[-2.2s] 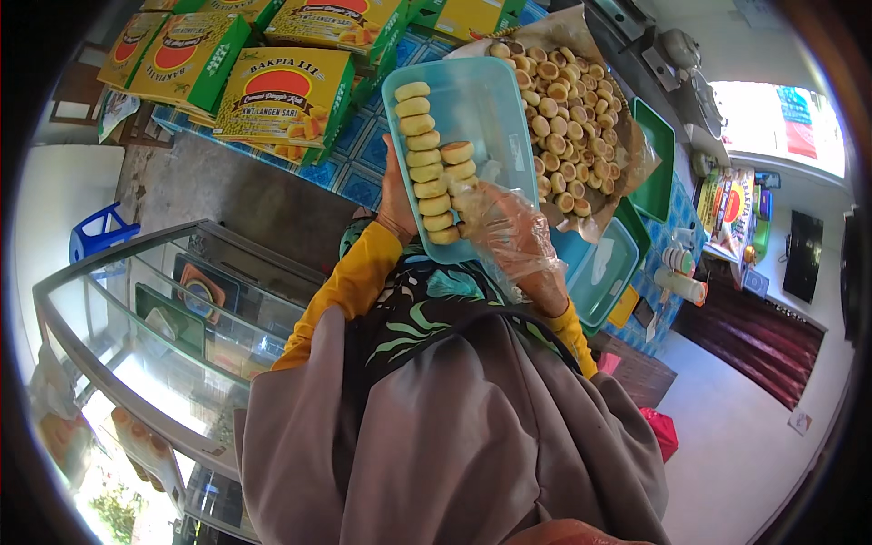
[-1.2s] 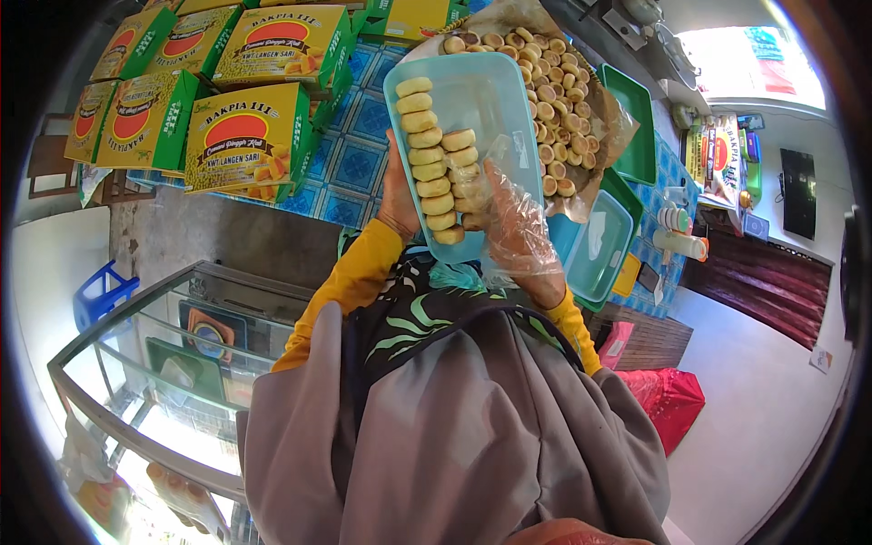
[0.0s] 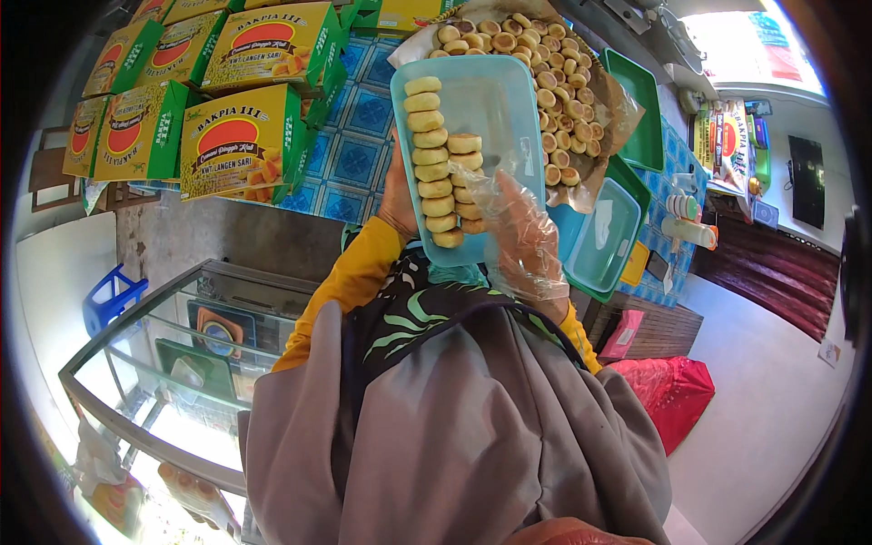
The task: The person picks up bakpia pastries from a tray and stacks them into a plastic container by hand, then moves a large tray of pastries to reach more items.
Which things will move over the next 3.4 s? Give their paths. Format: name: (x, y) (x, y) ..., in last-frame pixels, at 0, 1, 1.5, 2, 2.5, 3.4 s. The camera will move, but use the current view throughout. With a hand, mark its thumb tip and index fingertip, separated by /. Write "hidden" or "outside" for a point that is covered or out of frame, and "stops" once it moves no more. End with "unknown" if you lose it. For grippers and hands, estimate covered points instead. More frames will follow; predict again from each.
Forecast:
right hand: (477, 226)/(478, 178) (475, 219)/(486, 200) (493, 226)/(498, 195) (516, 215)/(512, 181) (472, 196)/(475, 155) (476, 214)/(481, 170)

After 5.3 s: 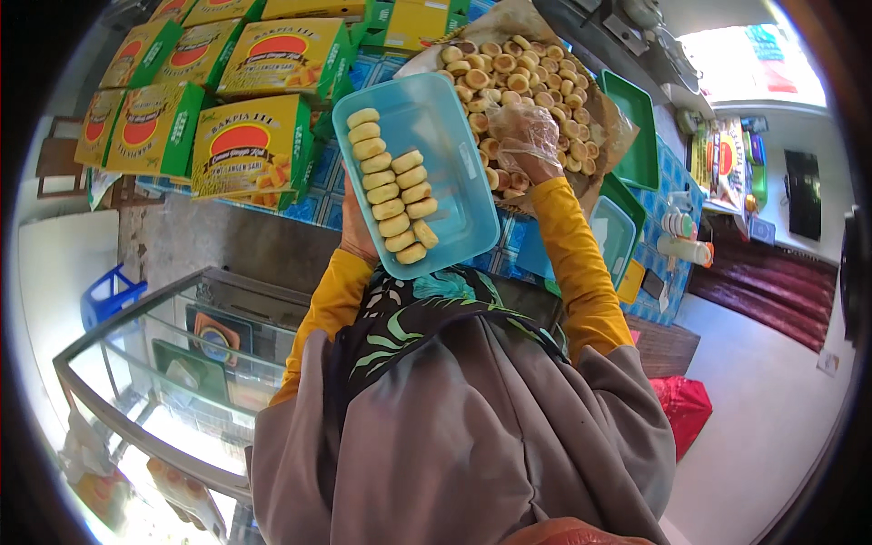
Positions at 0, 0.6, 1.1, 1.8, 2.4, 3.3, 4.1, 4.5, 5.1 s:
light blue plastic container: (417, 173) (422, 170) (434, 169) (433, 166) (435, 164) (446, 171) (446, 177) (442, 180) (408, 194)
round golden bakpia pastry: hidden (480, 216) (457, 236) (441, 238) (445, 241) (451, 244) (457, 248) (456, 249) (431, 258)
left hand: (348, 159)/(413, 157) (360, 155)/(413, 149) (355, 156)/(419, 146) (357, 154)/(420, 146) (358, 151)/(420, 143) (369, 152)/(431, 148) (375, 159)/(420, 154) (375, 156)/(429, 160) (358, 182)/(408, 178)
right hand: (511, 127)/(514, 115) (500, 200)/(486, 185) (468, 240)/(459, 232) (465, 244)/(455, 219) (448, 245)/(451, 225) (465, 251)/(451, 235) (487, 195)/(505, 152) (513, 206)/(516, 169) (566, 110)/(568, 95)

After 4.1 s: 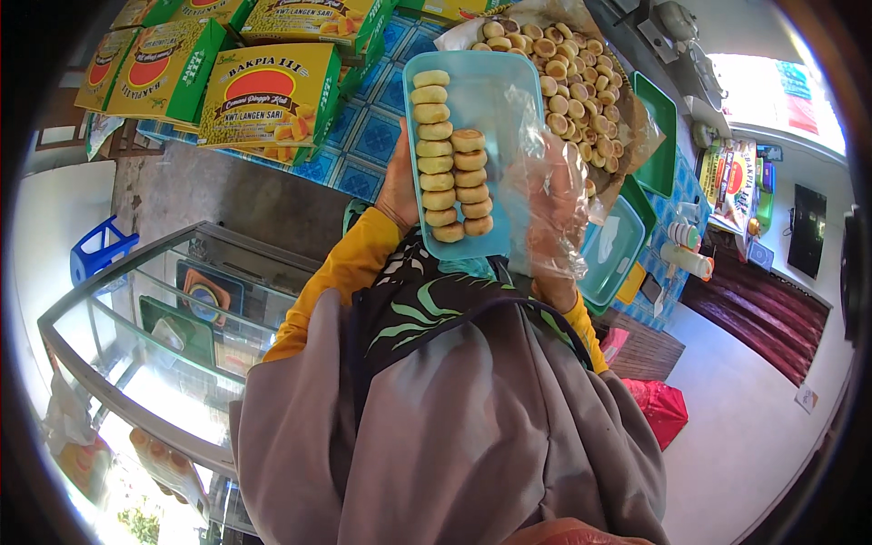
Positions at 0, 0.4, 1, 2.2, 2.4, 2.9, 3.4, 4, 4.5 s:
light blue plastic container: (476, 151) (472, 154) (435, 164) (453, 166) (451, 169) (452, 178) (449, 173) (445, 166) (458, 168)
round golden bakpia pastry: (478, 226) (477, 227) (453, 234) (469, 233) (467, 236) (466, 248) (467, 243) (468, 236) (471, 236)
small stack of round bakpia pastries: hidden hidden hidden (534, 70) (449, 138) (457, 139) (446, 137) (435, 136) (451, 139)
pair of round bakpia pastries: hidden hidden hidden hidden hidden hidden hidden (500, 42) (447, 99)
left hand: (402, 123)/(451, 124) (403, 120)/(462, 132) (383, 145)/(437, 148) (375, 144)/(440, 142) (382, 146)/(441, 146) (393, 155)/(435, 154) unknown
right hand: (520, 177)/(545, 136) (546, 191)/(553, 155) (602, 104)/(606, 90) (540, 85)/(529, 54) (470, 149)/(459, 110) (483, 162)/(470, 123) (534, 78)/(541, 75) (505, 41)/(508, 37) (475, 114)/(458, 75)

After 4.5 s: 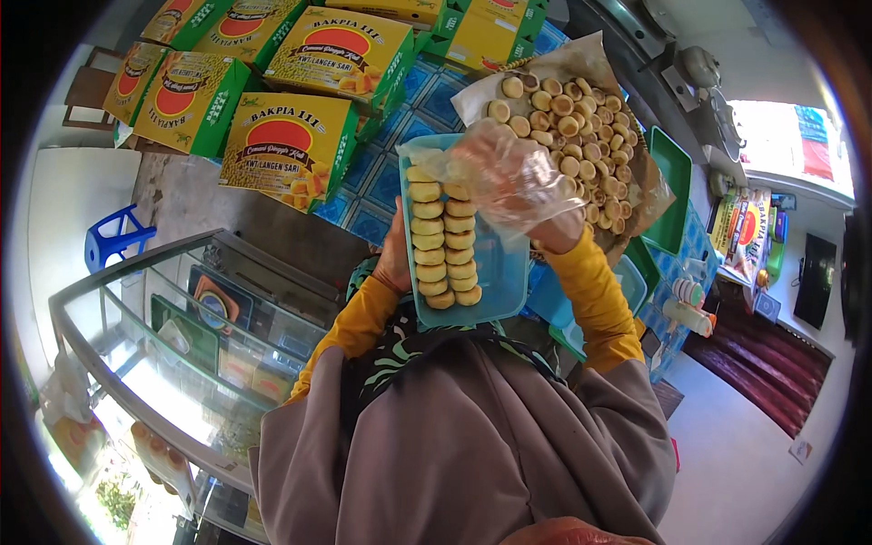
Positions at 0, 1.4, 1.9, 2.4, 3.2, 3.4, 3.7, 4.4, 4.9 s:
light blue plastic container: (463, 229) (476, 240) (442, 220) (438, 219) (441, 217) (442, 208) (436, 198) (431, 211) (434, 219)
large paper-lined tray of pastries: (565, 150) (565, 150) (565, 150) (565, 150) (565, 150) (565, 150) (565, 150) (566, 165) (577, 163)
round golden bakpia pastry: (469, 296) (476, 304) (464, 287) (460, 284) (459, 282) (457, 276) (455, 277) (449, 280) (455, 286)
small stack of round bakpia pastries: (459, 200) (469, 211) (437, 191) (429, 188) (434, 183) (435, 176) (430, 164) (424, 178) (425, 186)
pair of round bakpia pastries: (456, 166) (472, 180) (431, 162) (421, 160) (429, 157) (427, 149) (424, 138) (421, 151) (422, 160)
pair of browned bakpia pastries: hidden hidden hidden (525, 93) (531, 101) (515, 183) (469, 258) (472, 266) (478, 270)
left hand: (394, 193)/(455, 191) (420, 197)/(469, 192) (385, 201)/(432, 192) (375, 205)/(422, 195) (381, 190)/(431, 183) (376, 180)/(426, 169) (377, 171)/(424, 154) (374, 193)/(420, 181) (383, 202)/(426, 192)
right hand: (483, 182)/(468, 143) (490, 227)/(487, 200) (569, 136)/(577, 122) (539, 97)/(538, 85) (546, 113)/(543, 106) (523, 183)/(508, 165) (474, 266)/(455, 248) (621, 215)/(626, 207) (607, 193)/(610, 185)

